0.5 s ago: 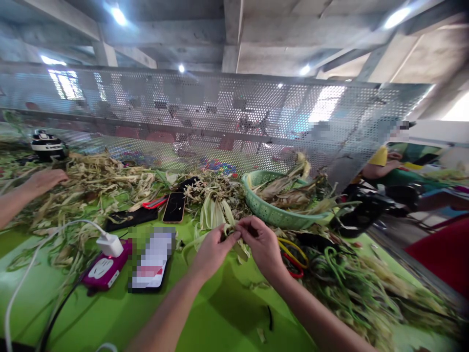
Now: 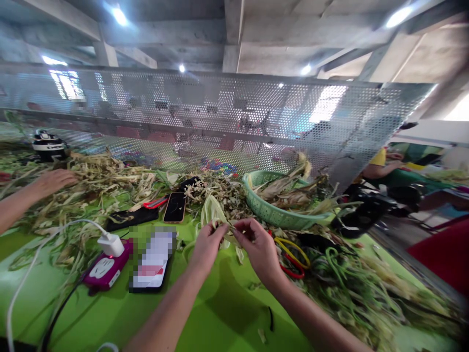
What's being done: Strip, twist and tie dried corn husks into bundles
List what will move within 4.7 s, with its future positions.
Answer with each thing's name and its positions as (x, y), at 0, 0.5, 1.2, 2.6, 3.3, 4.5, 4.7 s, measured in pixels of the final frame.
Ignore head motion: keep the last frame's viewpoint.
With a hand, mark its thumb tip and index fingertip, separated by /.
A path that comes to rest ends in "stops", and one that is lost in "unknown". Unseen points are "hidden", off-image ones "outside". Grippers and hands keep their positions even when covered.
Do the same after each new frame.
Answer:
pale green corn husk strip: (229, 227) (234, 223) (229, 233) (229, 234) (247, 238) (241, 229) (237, 233)
left hand: (228, 224)/(228, 231) (231, 227)/(232, 231) (233, 231)/(233, 237) (234, 249)/(236, 254) (257, 258)/(249, 263) (241, 232)/(242, 239) (236, 228)/(236, 235)
right hand: (234, 230)/(235, 228) (249, 217)/(243, 217) (238, 232)/(240, 237) (235, 235)/(233, 234) (249, 219)/(249, 220) (251, 216)/(249, 213) (242, 224)/(243, 231)

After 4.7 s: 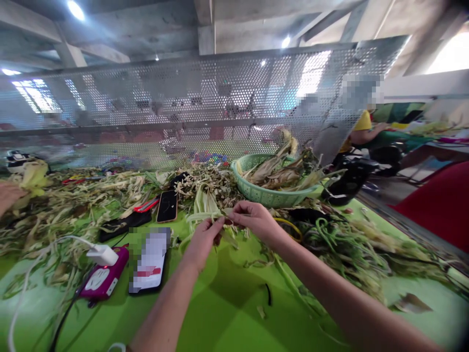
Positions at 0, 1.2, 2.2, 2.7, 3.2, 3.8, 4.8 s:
pale green corn husk strip: (226, 221) (219, 217) (224, 216) (225, 219) (231, 221) (218, 217) (216, 225)
left hand: (224, 217)/(227, 223) (202, 205)/(216, 215) (222, 215)/(226, 227) (226, 218)/(230, 224) (233, 225)/(240, 236) (214, 211)/(222, 215) (233, 232)/(235, 236)
right hand: (229, 212)/(232, 219) (225, 214)/(230, 220) (229, 211)/(233, 216) (228, 213)/(228, 217) (230, 212)/(237, 217) (221, 220)/(228, 227) (224, 227)/(218, 225)

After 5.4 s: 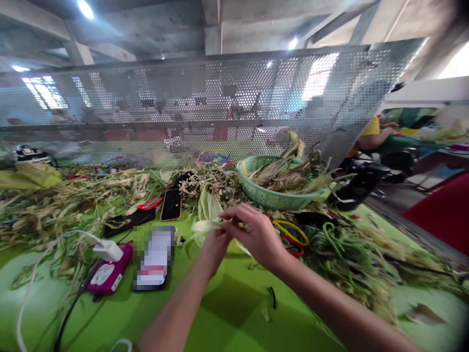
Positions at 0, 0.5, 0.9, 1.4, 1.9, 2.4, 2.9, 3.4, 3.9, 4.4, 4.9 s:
pale green corn husk strip: (220, 225) (225, 219) (228, 219) (230, 221) (229, 220) (227, 215) (225, 219) (227, 218) (231, 217) (232, 222) (225, 218)
left hand: (239, 228)/(241, 228) (223, 215)/(226, 223) (229, 218)/(231, 225) (232, 220)/(235, 227) unknown
right hand: (229, 223)/(223, 220) (233, 216)/(230, 213) (234, 214)/(233, 215) (233, 214)/(236, 216) (233, 214)/(235, 217) (237, 211)/(238, 209) (229, 220)/(236, 228) (231, 215)/(231, 220) (236, 208)/(243, 221) (234, 212)/(237, 216) (225, 223)/(231, 231)

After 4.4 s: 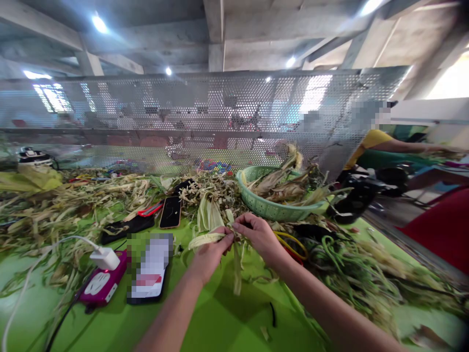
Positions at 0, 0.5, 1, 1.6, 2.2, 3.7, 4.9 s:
pale green corn husk strip: (232, 233) (224, 228) (222, 228) (219, 252) (220, 224) (230, 224) (230, 225)
left hand: (233, 234)/(235, 242) (222, 223)/(224, 227) (222, 223)/(221, 227) (232, 236)/(230, 240) (223, 226)/(222, 228) (230, 228)/(233, 231) (227, 232)/(227, 231)
right hand: (234, 222)/(237, 226) (224, 233)/(231, 241) (232, 225)/(233, 226) (223, 254)/(206, 244) (233, 226)/(225, 224) (232, 225)/(235, 230) (234, 221)/(234, 221)

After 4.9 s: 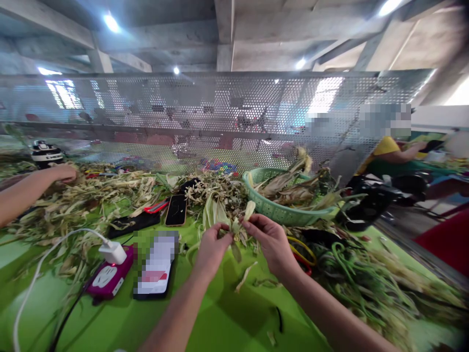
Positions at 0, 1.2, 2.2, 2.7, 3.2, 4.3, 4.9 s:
pale green corn husk strip: (237, 226) (243, 230) (238, 233) (238, 239) (235, 235) (227, 232) (228, 226)
left hand: (234, 233)/(233, 232) (245, 239)/(247, 239) (246, 243)/(236, 231) (251, 252)/(238, 235) (248, 250)/(238, 234) (236, 229)/(231, 225) (235, 228)/(230, 220)
right hand: (243, 223)/(242, 222) (250, 217)/(248, 222) (245, 229)/(244, 233) (242, 235)/(244, 241) (241, 233)/(237, 224) (237, 235)/(234, 234) (233, 241)/(234, 244)

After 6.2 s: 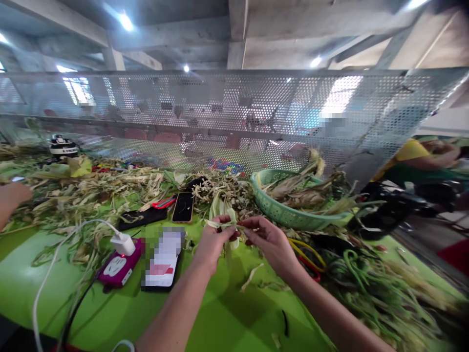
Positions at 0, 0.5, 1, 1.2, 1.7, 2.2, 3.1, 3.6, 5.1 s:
pale green corn husk strip: (231, 226) (233, 233) (231, 231) (242, 229) (248, 233) (242, 236) (251, 231) (251, 231) (240, 235)
left hand: (239, 226)/(232, 219) (241, 230)/(238, 230) (236, 224)/(232, 229) (242, 228)/(240, 231) (244, 230)/(244, 239) (258, 250)/(256, 244) (256, 241)/(260, 243) (255, 240)/(255, 253) (241, 228)/(237, 231)
right hand: (245, 229)/(243, 224) (252, 226)/(252, 226) (252, 228)/(251, 228) (249, 227)/(245, 231) (253, 223)/(257, 231) (245, 235)/(249, 237) (261, 218)/(261, 218) (253, 225)/(255, 231) (253, 224)/(257, 229)

